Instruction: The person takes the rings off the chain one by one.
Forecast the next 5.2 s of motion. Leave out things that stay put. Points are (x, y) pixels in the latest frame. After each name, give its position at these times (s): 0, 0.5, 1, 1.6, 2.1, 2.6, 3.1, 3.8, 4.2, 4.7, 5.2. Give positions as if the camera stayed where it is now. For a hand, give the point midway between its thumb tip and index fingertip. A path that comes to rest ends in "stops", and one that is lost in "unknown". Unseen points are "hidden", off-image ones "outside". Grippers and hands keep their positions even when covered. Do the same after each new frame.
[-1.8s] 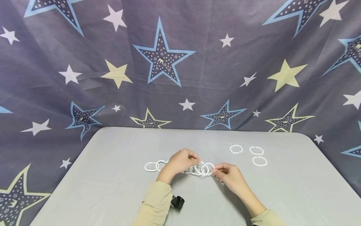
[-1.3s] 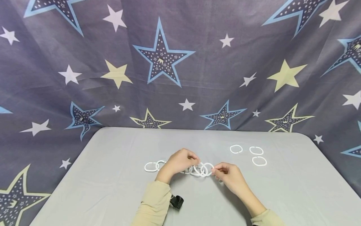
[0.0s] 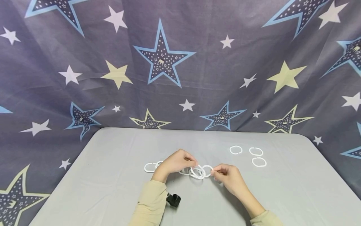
white plastic ring: (197, 171) (198, 164) (199, 157) (205, 155) (209, 151) (215, 150) stops
left hand: (194, 164) (193, 157) (192, 152) (196, 151) (201, 147) (206, 146) (209, 146) (209, 145) (207, 143) (205, 142) (202, 149)

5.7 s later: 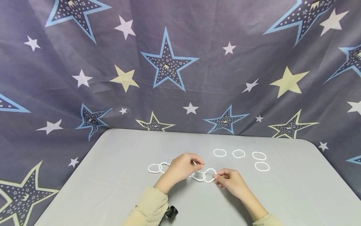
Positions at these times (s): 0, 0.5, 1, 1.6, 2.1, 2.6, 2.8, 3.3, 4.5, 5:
white plastic ring: (210, 175) (210, 176) (210, 176) (209, 176) (210, 175) (209, 175) (210, 175) (209, 175) (199, 167) (199, 169)
white plastic ring: (198, 176) (199, 176) (199, 176) (198, 177) (198, 177) (198, 175) (198, 175) (197, 173) (194, 165) (193, 164)
chain of white rings: (165, 168) (165, 168) (164, 168) (165, 168) (164, 168) (164, 167) (164, 167) (163, 167) (156, 167) (155, 167)
left hand: (200, 165) (196, 174) (196, 177) (196, 181) (197, 180) (197, 177) (197, 176) (197, 173) (191, 163) (189, 161)
right hand: (210, 176) (210, 176) (210, 176) (210, 176) (210, 176) (210, 176) (210, 176) (210, 175) (200, 167) (200, 166)

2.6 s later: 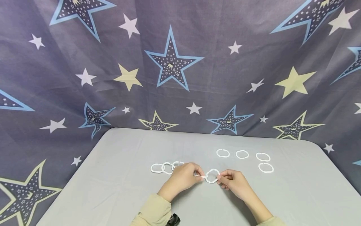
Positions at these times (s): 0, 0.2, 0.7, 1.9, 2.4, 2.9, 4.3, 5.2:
white plastic ring: (213, 176) (213, 176) (212, 176) (202, 168) (202, 169) (202, 171) (209, 168) (235, 162)
white plastic ring: (201, 176) (201, 175) (201, 174) (198, 166) stops
chain of white rings: (168, 168) (168, 167) (167, 167) (160, 167) stops
left hand: (200, 177) (200, 176) (200, 174) (194, 164) (193, 162) stops
right hand: (213, 177) (214, 177) (213, 176) (204, 167) (203, 167) (203, 168) (210, 165) (234, 155)

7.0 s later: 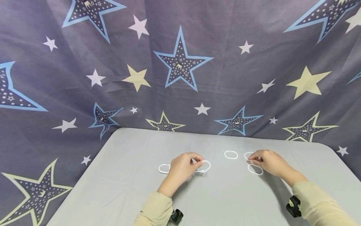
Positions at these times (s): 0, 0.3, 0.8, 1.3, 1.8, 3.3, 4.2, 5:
white plastic ring: (204, 166) (204, 165) (202, 165) (201, 164) (200, 164) (195, 158) (194, 159) (189, 162)
chain of white rings: (169, 168) (169, 169) (169, 169) (169, 169) (169, 168) (187, 169) stops
left hand: (200, 161) (200, 161) (198, 159) (198, 159) (197, 158) (189, 152) (188, 154) (184, 160)
right hand: (245, 160) (241, 160) (232, 161) (220, 165) (208, 167) (195, 164) stops

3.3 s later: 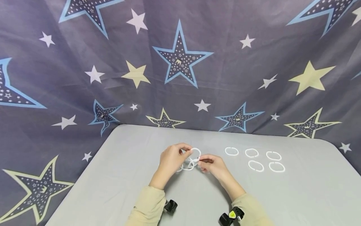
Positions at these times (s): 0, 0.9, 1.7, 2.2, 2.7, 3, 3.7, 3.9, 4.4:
white plastic ring: (195, 154) (194, 155) (189, 158) (187, 163) (185, 162) (185, 162) (185, 161) (184, 161) (183, 158)
left hand: (189, 149) (188, 150) (184, 156) (181, 160) (180, 162) (179, 163) (179, 162) (179, 161) (178, 157)

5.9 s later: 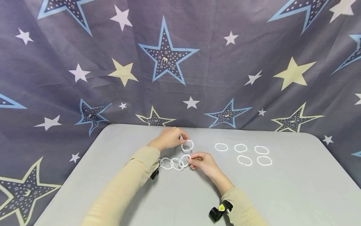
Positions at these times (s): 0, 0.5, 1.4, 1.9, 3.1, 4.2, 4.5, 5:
white plastic ring: (187, 146) (192, 146) (200, 144) stops
left hand: (185, 141) (190, 142) (198, 140) (199, 139) (184, 141) (171, 158) (171, 161) (170, 159)

